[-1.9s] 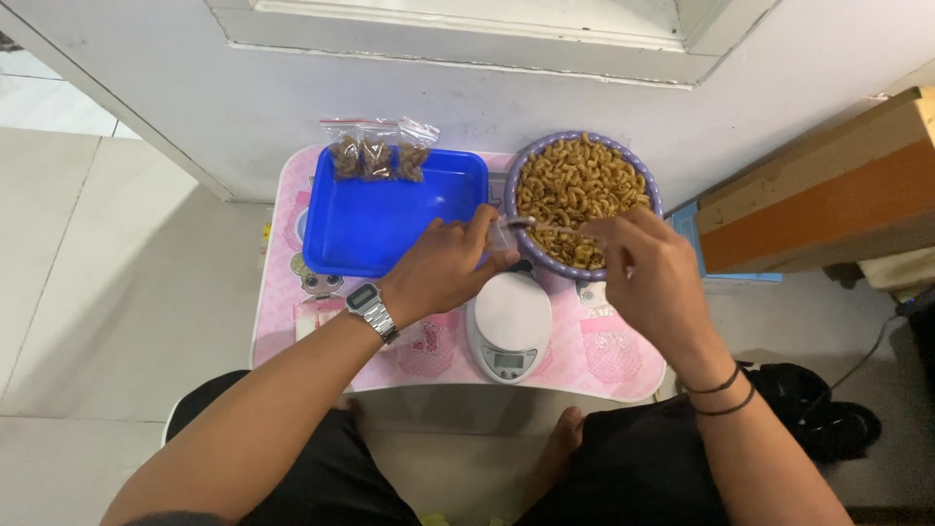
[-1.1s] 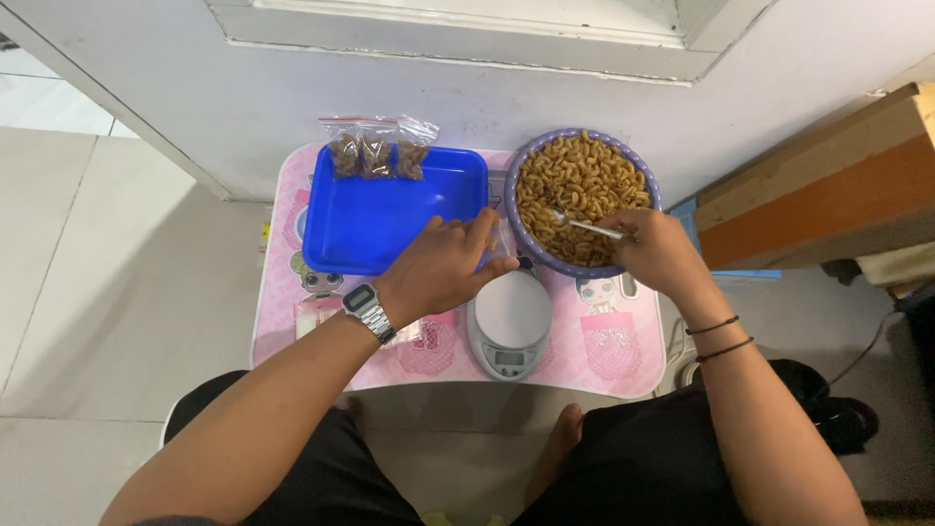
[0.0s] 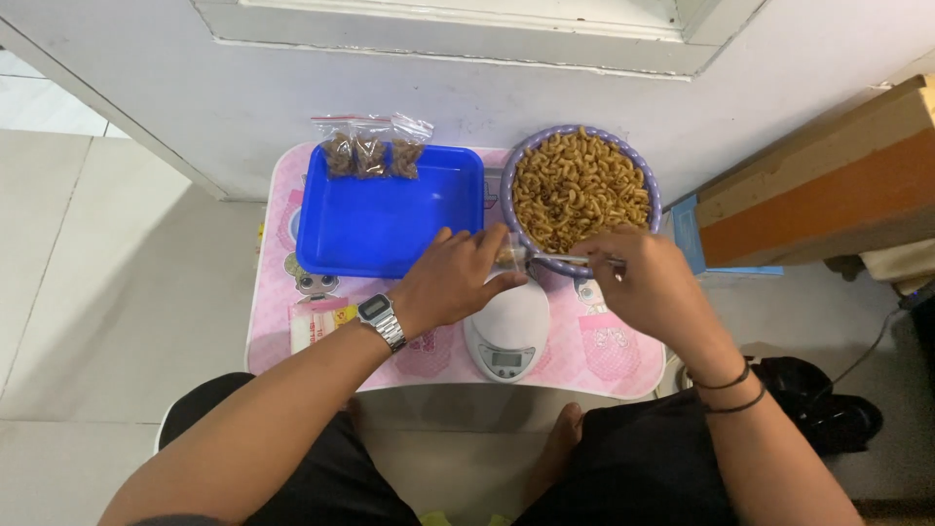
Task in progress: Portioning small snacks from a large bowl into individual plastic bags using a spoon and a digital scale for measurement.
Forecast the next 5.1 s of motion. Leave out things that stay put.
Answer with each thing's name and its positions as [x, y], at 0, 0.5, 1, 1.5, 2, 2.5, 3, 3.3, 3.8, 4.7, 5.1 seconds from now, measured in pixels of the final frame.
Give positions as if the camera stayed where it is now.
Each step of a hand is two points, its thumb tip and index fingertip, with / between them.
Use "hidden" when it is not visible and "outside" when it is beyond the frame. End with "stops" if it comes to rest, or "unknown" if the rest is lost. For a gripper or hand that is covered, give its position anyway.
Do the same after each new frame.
metal spoon: [557, 259] [603, 209] [605, 215] [593, 225] [603, 221] [572, 247] [594, 215] [610, 227] [592, 228] [558, 256] [618, 223]
small clear zip bag: [507, 259] [495, 235] [503, 248] [503, 251] [504, 253] [504, 252] [500, 242] [507, 249] [508, 252] [509, 257] [505, 247]
left hand: [526, 280]/[502, 237] [517, 253]/[494, 216] [520, 269]/[498, 230] [523, 273]/[497, 236] [523, 274]/[497, 237] [523, 270]/[495, 237] [522, 260]/[499, 225] [524, 269]/[504, 233] [526, 273]/[501, 237] [529, 275]/[502, 241] [524, 266]/[502, 236]
right hand: [600, 266]/[577, 253] [649, 226]/[630, 212] [643, 230]/[621, 217] [635, 239]/[616, 225] [648, 237]/[629, 223] [622, 253]/[602, 240] [643, 226]/[623, 215] [650, 236]/[637, 227] [633, 238]/[621, 230] [603, 261]/[584, 254] [660, 230]/[647, 227]

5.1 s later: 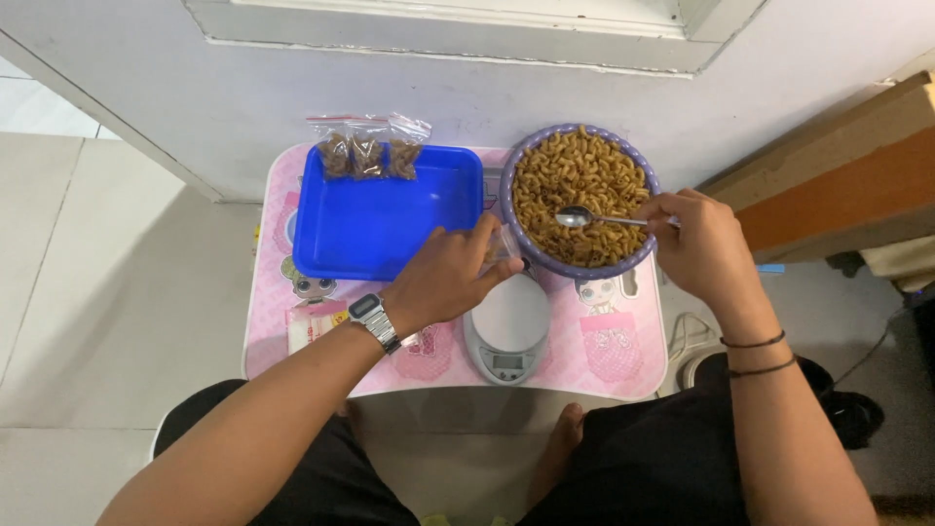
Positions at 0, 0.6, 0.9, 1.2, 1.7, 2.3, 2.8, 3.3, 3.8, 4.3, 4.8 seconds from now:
metal spoon: [614, 219] [592, 233] [598, 227] [591, 225] [560, 239] [599, 231] [605, 220] [583, 243] [571, 226] [591, 224] [601, 217]
right hand: [656, 225]/[643, 223] [635, 239]/[619, 233] [636, 236]/[625, 226] [636, 237]/[624, 227] [602, 240]/[589, 236] [639, 238]/[627, 229] [645, 228]/[634, 221] [632, 251]/[621, 241] [620, 231]/[609, 223] [625, 227]/[612, 222] [646, 227]/[634, 218]

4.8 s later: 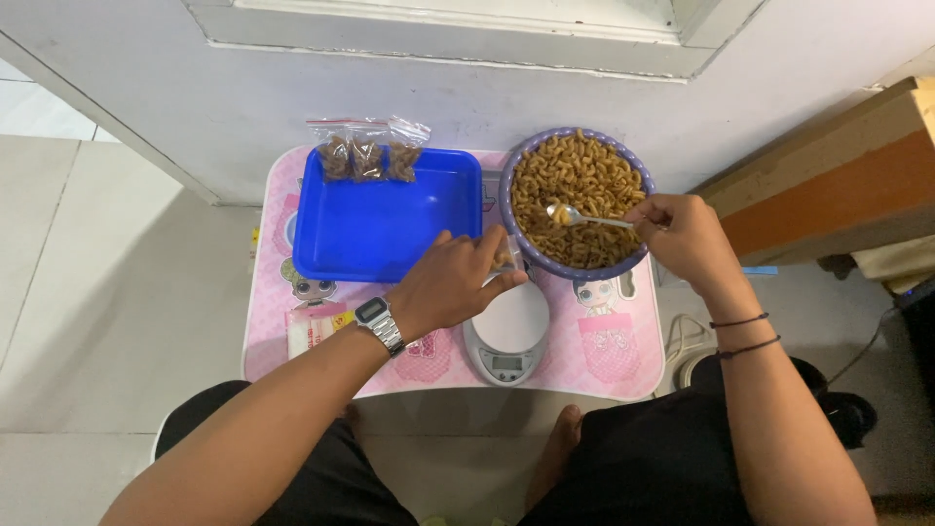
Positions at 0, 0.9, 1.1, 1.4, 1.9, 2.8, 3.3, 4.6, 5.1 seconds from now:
metal spoon: [602, 221] [606, 229] [587, 239] [586, 240] [572, 246] stops
small clear zip bag: [505, 257] [496, 240] [493, 242] [485, 242] [506, 273] [496, 282] [502, 251] [512, 311] [516, 315]
left hand: [525, 276]/[501, 245] [522, 255]/[495, 227] [482, 212]/[488, 222] [464, 209]/[474, 226] [504, 253]/[512, 259] [492, 246]/[505, 258] [502, 273]/[497, 259] [495, 303]/[487, 280] [492, 302]/[492, 279]
right hand: [646, 231]/[634, 222] [641, 245]/[627, 227] [617, 267]/[610, 238] [601, 269]/[609, 246] [518, 269]/[522, 260] [508, 248]/[508, 246] [556, 227]/[549, 238] [530, 308]/[521, 284] [542, 289]/[541, 279]

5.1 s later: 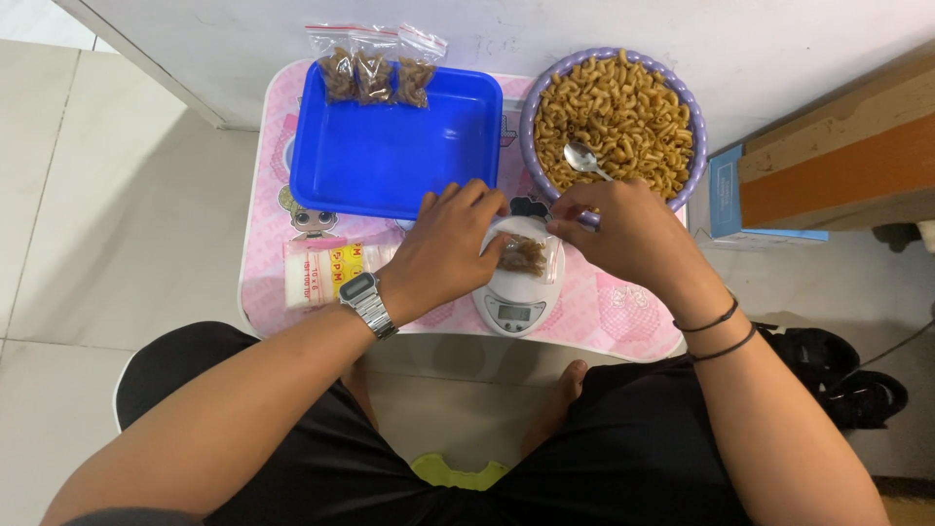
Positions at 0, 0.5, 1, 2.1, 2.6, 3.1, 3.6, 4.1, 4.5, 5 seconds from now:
small clear zip bag: [526, 257] [530, 257] [538, 224] [524, 229] [528, 232] [520, 225] [522, 236] [524, 234] [535, 235] [520, 226]
left hand: [501, 240]/[503, 215] [510, 257]/[517, 234] [531, 229]/[533, 211] [526, 210]/[527, 223] [525, 207]/[527, 228] [516, 222]/[510, 233] [520, 229]/[497, 255] [558, 281]/[543, 186] [559, 269]/[547, 217] [551, 244]/[552, 203]
right hand: [558, 230]/[559, 219] [564, 223]/[560, 212] [576, 210]/[583, 216] [528, 233]/[533, 232] [528, 226]/[537, 239] [526, 237]/[535, 236] [541, 239]/[532, 240] [536, 245]/[548, 224] [548, 247]/[556, 236] [658, 190]/[665, 189]

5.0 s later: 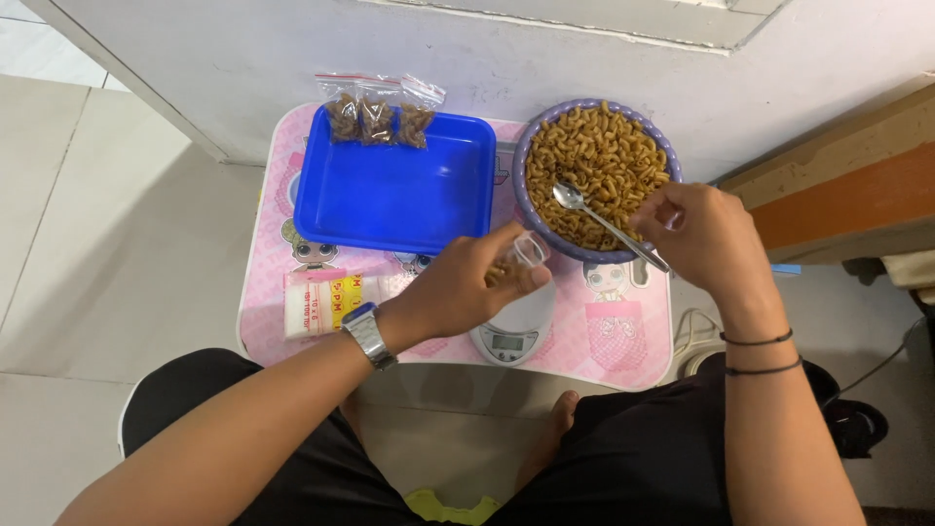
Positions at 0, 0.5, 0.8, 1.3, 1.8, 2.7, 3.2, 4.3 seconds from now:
metal spoon: [609, 226] [609, 215] [608, 192] [610, 194] [616, 192] [622, 211] [607, 211] [606, 224]
small clear zip bag: [516, 260] [517, 253] [518, 261] [516, 265] [516, 263] [510, 247] [507, 246] [507, 229]
left hand: [545, 277]/[545, 240] [551, 269]/[528, 258] [550, 278]/[529, 256] [549, 284]/[526, 257] [542, 284]/[519, 250] [526, 265]/[502, 239] [527, 261]/[500, 234] [500, 208]/[504, 220]
right hand: [642, 228]/[648, 226] [641, 242]/[639, 233] [646, 213]/[638, 201] [651, 212]/[642, 203] [666, 205]/[656, 208] [667, 221]/[665, 219] [659, 217]/[652, 225] [632, 250]/[639, 243]

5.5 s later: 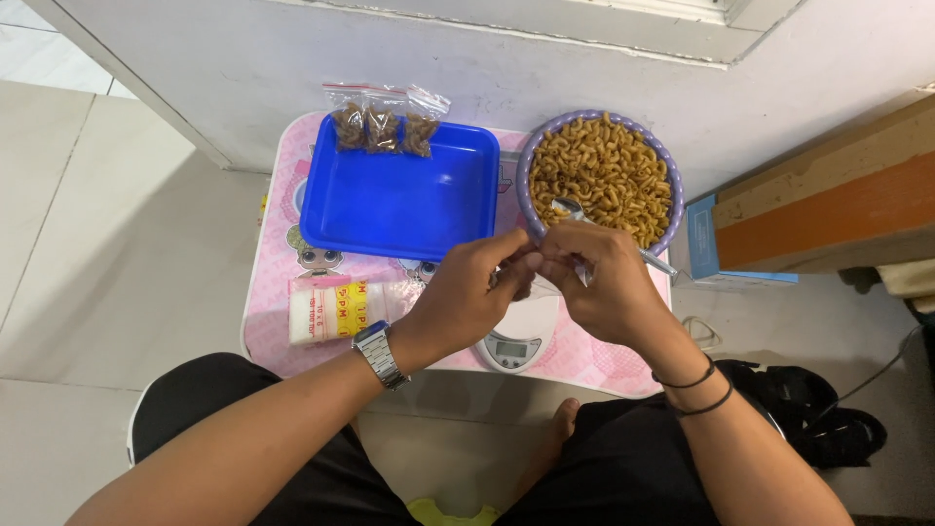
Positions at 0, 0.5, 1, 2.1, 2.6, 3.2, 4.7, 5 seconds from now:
metal spoon: [611, 234] [611, 234] [611, 234] [611, 234] [590, 231] [589, 231] [611, 242] [611, 242]
small clear zip bag: [532, 272] [519, 279] [527, 248] [524, 295] [528, 297] [530, 296] [523, 299] [521, 300]
left hand: [536, 259]/[533, 278] [528, 238]/[525, 255] [515, 251]/[515, 247] [501, 290]/[502, 262] [521, 278]/[508, 246] [518, 304]/[516, 278] [502, 286]/[515, 279] [500, 280]/[510, 275]
right hand: [540, 264]/[543, 268] [545, 249]/[539, 257] [554, 257]/[557, 227] [551, 291]/[546, 277] [576, 258]/[576, 247] [576, 260]/[575, 248] [538, 311]/[546, 293] [550, 309]/[561, 294]

